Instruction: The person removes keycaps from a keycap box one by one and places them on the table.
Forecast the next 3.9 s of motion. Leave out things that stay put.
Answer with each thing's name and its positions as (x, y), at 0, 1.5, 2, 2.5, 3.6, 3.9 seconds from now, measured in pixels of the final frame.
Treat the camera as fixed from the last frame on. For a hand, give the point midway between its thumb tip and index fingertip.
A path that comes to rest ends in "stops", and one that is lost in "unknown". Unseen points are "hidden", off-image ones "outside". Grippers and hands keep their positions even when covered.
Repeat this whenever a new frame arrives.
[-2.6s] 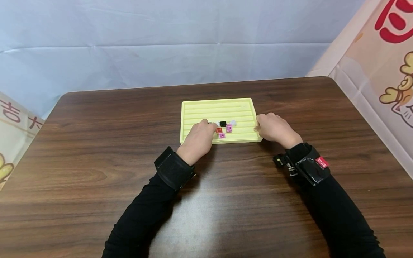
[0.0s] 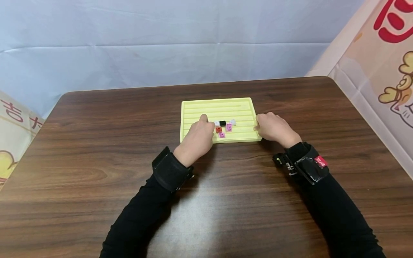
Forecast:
left hand: (216, 132) (223, 149) (220, 153) (221, 150) (218, 142) unknown

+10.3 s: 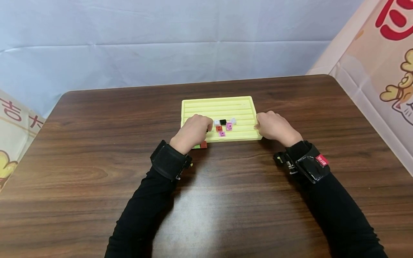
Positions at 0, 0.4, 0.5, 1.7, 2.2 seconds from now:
left hand: (208, 131) (208, 132) (208, 132) (218, 134) unknown

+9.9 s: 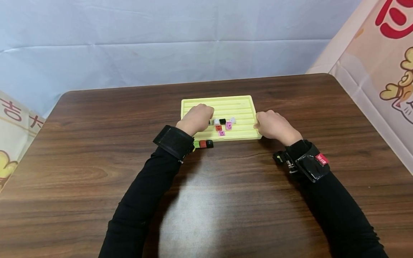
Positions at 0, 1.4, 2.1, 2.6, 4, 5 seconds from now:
left hand: (211, 118) (213, 124) (219, 129) (224, 137) (230, 148) (229, 147)

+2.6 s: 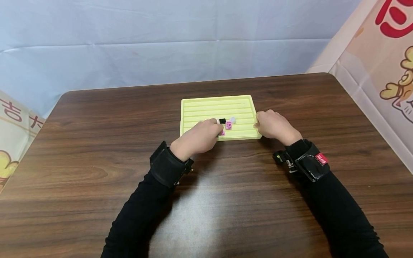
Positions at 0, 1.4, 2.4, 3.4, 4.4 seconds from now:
left hand: (224, 137) (230, 148) (230, 146) (230, 139) (227, 139)

